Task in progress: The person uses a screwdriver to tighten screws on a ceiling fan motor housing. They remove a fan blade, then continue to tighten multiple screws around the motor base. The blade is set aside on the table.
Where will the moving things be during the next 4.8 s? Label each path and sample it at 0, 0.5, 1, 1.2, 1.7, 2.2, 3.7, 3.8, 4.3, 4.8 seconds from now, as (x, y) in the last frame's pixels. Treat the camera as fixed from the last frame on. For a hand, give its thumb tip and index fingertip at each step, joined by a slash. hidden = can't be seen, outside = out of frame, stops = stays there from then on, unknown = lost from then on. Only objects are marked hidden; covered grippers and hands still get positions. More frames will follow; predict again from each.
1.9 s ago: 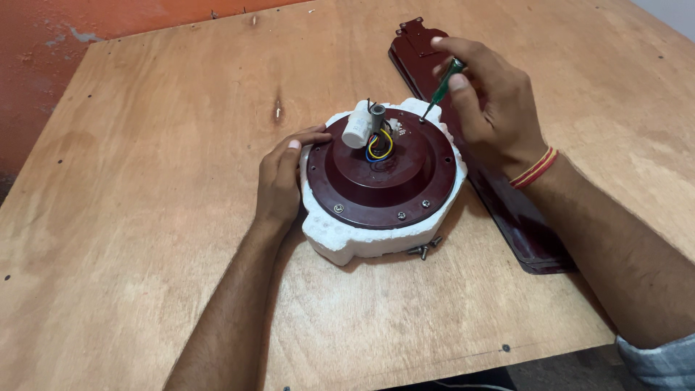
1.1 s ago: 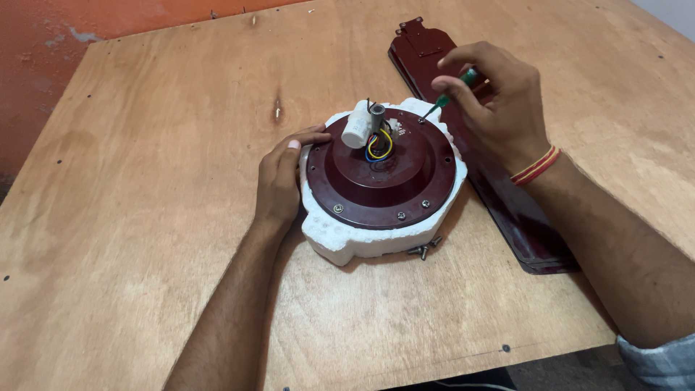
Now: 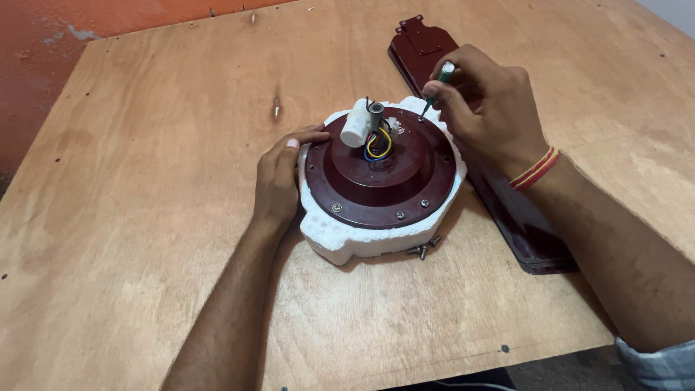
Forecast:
green screwdriver: (434, 91) (464, 164) (493, 236) (487, 240) (486, 256) (483, 264) (423, 92) (423, 93) (410, 101) (417, 96)
small metal screw: (422, 253) (422, 253) hidden hidden hidden hidden (404, 106) stops
left hand: (291, 140)/(324, 138) (292, 141)/(326, 139) (292, 140)/(325, 138) (292, 141)/(325, 138) (291, 141)/(325, 139) (292, 142)/(326, 138) (314, 153)/(315, 126) stops
right hand: (427, 84)/(437, 80) (461, 138)/(436, 129) (424, 270)/(422, 265) (420, 272)/(424, 271) (414, 276)/(421, 271) (415, 286)/(415, 272) (402, 108)/(398, 99) (405, 109)/(400, 101) (402, 114)/(400, 107) (392, 107)/(398, 98)

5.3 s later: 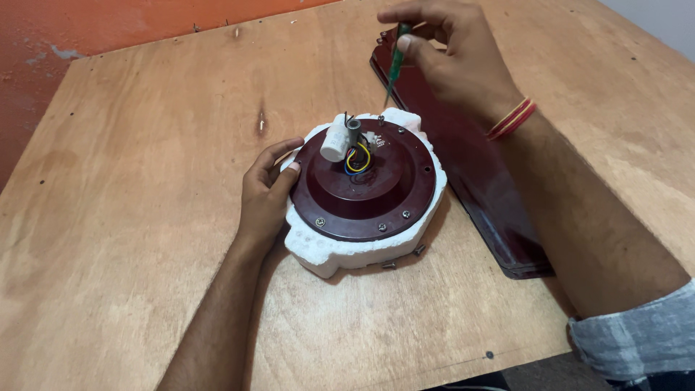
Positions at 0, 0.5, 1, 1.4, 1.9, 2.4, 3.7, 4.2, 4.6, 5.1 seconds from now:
green screwdriver: (395, 65) (386, 78) (386, 82) (380, 83) (385, 84) (387, 84) (388, 91) stops
right hand: (403, 42)/(384, 21) (392, 56)/(373, 42) (386, 63)/(372, 49) (374, 64)/(366, 41) (383, 57)/(370, 35) (388, 54)/(379, 38) (390, 64)/(374, 29) (368, 71)/(373, 52) (372, 68)/(374, 55) (381, 71)/(373, 52)

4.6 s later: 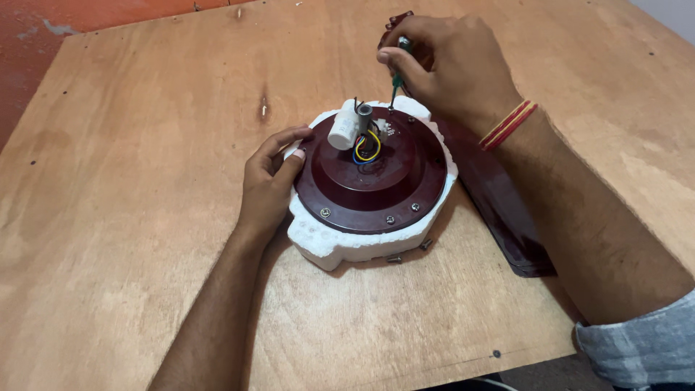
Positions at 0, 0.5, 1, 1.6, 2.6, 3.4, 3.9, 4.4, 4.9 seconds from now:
right hand: (385, 54)/(387, 40) (395, 58)/(388, 36) (397, 56)/(384, 32) (381, 58)/(386, 31) (404, 43)/(398, 50) (390, 46)/(389, 33) (386, 54)/(389, 43) (391, 54)/(379, 37) (387, 58)/(394, 46)

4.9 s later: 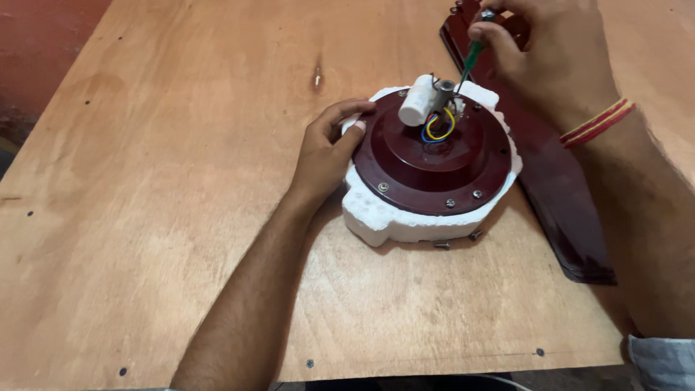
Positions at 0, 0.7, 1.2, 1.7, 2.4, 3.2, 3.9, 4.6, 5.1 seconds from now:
green screwdriver: (472, 54) (477, 54) (487, 55) (490, 58) (485, 52) (561, 31) (466, 268) (480, 248) (527, 226)
maroon fan motor in white foam base: (431, 161) (431, 161) (431, 161) (431, 161) (431, 161) (431, 161) (432, 156) (425, 153) (422, 150)
left hand: (361, 124)/(372, 108) (361, 125)/(365, 99) (358, 120)/(366, 96) (346, 106)/(370, 101) (342, 105)/(371, 103) (350, 128)/(376, 102) (345, 121)/(367, 97) (337, 119)/(359, 105) (336, 118)/(347, 95)
right hand: (482, 29)/(491, 17) (481, 25)/(495, 19) (481, 25)/(502, 19) (492, 31)/(485, 20) (473, 27)/(495, 25) (512, 61)/(516, 35) (457, 273)/(451, 249) (465, 264)/(466, 226) (505, 230)/(498, 205)

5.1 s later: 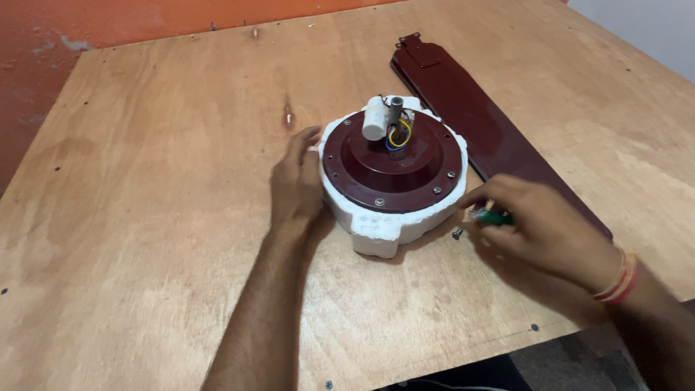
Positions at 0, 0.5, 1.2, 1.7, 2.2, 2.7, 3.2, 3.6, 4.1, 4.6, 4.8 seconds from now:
green screwdriver: (494, 217) (375, 160) (334, 169) (328, 165) (330, 167) (322, 171) (317, 114) (334, 128) (332, 126) (336, 121) (336, 136)
left hand: (312, 149)/(317, 128) (312, 155)/(321, 125) (301, 151)/(321, 124) (300, 153)/(320, 129) (299, 153)/(321, 129) (298, 154)/(318, 130) (298, 152)/(313, 125) (311, 148)/(329, 140) (321, 151)/(333, 142) (337, 156)/(330, 153) (335, 159)/(334, 154)
right hand: (477, 224)/(467, 204) (372, 164)/(357, 148) (339, 167)/(325, 165) (323, 179)/(328, 155) (341, 175)/(320, 158) (323, 177)/(311, 158) (324, 122)/(311, 113) (333, 108)/(318, 98) (331, 108)/(318, 99) (317, 133)/(305, 94) (329, 123)/(307, 97)

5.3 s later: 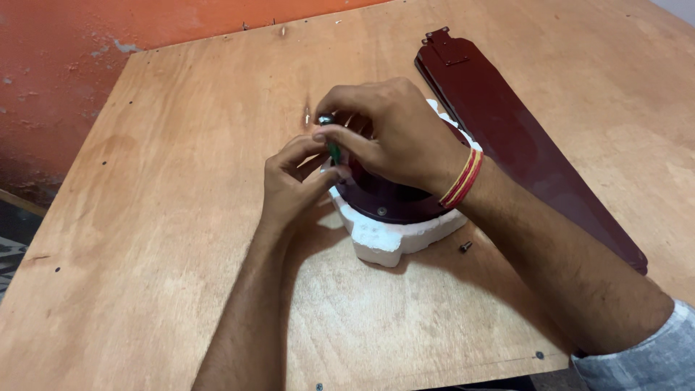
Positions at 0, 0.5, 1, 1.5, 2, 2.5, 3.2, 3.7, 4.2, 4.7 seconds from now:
green screwdriver: (335, 150) (339, 145) (330, 141) (333, 136) (333, 140) (336, 127) (324, 135) (331, 128) (332, 147) (340, 142)
left hand: (345, 166)/(340, 149) (347, 168)/(344, 152) (338, 165)/(343, 156) (343, 163)/(339, 152) (340, 164)/(336, 151) (341, 161)/(338, 149) (340, 162)/(345, 155) (340, 161)/(344, 148) (337, 160)/(343, 156) (335, 156)/(347, 150)
right hand: (320, 135)/(317, 112) (325, 133)/(328, 113) (333, 140)/(307, 109) (331, 126)/(330, 99) (319, 130)/(327, 111) (318, 132)/(343, 120) (327, 145)/(336, 130) (320, 140)/(330, 114) (328, 136)/(329, 127) (323, 125)/(345, 107)

